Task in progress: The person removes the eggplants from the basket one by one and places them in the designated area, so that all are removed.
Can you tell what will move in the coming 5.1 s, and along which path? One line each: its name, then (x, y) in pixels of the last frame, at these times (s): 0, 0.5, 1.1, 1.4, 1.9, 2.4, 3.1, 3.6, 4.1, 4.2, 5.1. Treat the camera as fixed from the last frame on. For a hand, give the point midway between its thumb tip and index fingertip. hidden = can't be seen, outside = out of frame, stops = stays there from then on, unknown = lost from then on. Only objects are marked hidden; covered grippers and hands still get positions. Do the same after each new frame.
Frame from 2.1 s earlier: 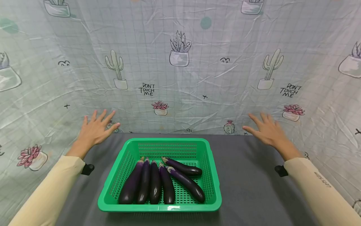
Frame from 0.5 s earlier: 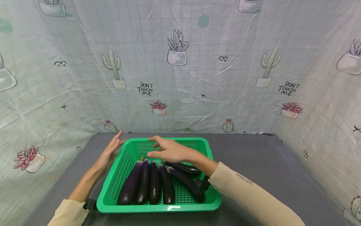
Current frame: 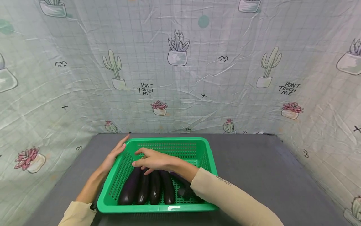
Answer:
plump purple eggplant: (131, 184) (131, 184) (131, 185) (130, 184) (131, 177) (144, 164) (175, 148) (193, 148) (207, 148) (210, 148) (226, 143)
right hand: (132, 159) (128, 168) (124, 173) (123, 175) (123, 168) (134, 156) (167, 139) (187, 138) (202, 138) (205, 139) (221, 134)

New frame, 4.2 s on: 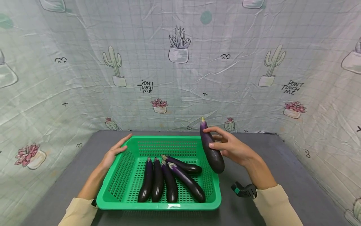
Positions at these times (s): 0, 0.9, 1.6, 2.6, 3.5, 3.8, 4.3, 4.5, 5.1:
plump purple eggplant: (210, 147) (226, 142) (228, 143) (225, 148) (223, 153) stops
right hand: (205, 138) (222, 133) (224, 136) (222, 143) (220, 145) stops

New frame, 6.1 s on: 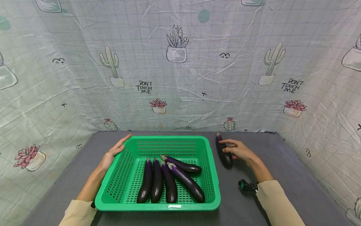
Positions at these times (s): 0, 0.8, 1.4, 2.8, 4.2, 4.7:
right hand: (221, 146) (220, 145) (222, 142) (211, 131) (147, 147) (141, 157)

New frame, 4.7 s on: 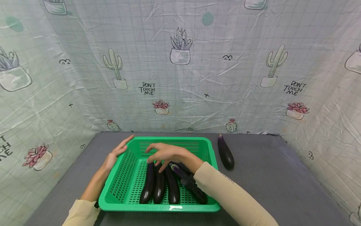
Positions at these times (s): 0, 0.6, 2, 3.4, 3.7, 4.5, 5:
slender purple eggplant: (149, 182) (149, 182) (146, 184) (146, 182) (147, 175) (147, 169) (149, 164)
right hand: (144, 158) (142, 162) (133, 181) (136, 179) (137, 171) (139, 165) (140, 160)

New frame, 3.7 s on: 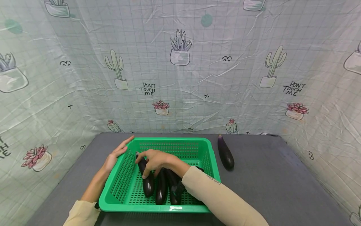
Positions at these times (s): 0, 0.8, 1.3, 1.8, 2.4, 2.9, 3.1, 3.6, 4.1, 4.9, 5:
slender purple eggplant: (147, 175) (147, 168) (148, 164) (154, 156) (166, 148) (183, 139) (192, 139) (210, 137) (227, 137) (239, 142) (239, 143)
right hand: (137, 171) (138, 164) (140, 160) (147, 152) (160, 143) (178, 134) (187, 132) (206, 133) (224, 133) (236, 138) (236, 139)

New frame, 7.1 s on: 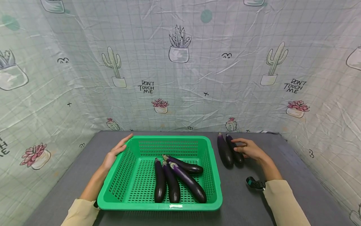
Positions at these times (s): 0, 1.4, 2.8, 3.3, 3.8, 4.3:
right hand: (232, 145) (232, 145) (236, 135) (230, 132) (210, 128) (181, 126)

